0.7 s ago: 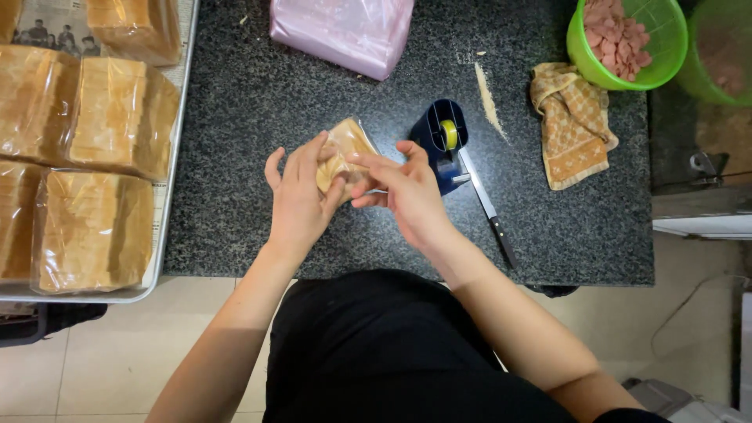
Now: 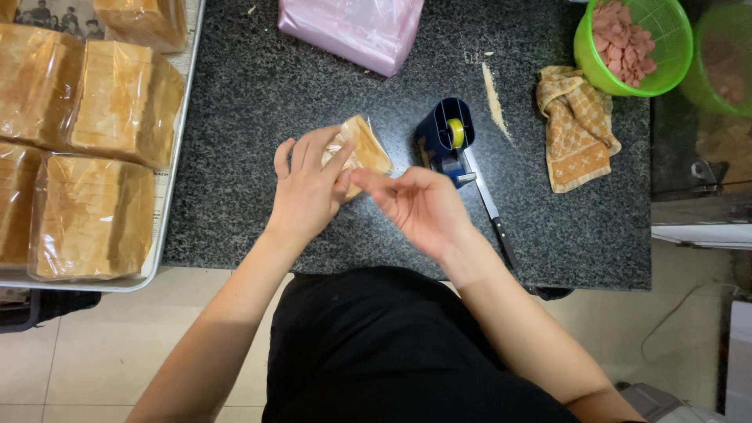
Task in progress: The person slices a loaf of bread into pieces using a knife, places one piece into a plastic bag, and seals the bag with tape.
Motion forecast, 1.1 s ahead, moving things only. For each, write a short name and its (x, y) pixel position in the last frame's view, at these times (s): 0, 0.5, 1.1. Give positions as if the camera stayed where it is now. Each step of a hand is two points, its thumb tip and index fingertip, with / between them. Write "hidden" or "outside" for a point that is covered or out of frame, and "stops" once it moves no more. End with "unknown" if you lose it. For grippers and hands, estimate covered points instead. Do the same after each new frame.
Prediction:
left hand: (347, 177)/(350, 144) (353, 182)/(360, 154) (353, 219)/(318, 138)
right hand: (401, 178)/(367, 180) (418, 174)/(368, 190) (395, 193)/(409, 169)

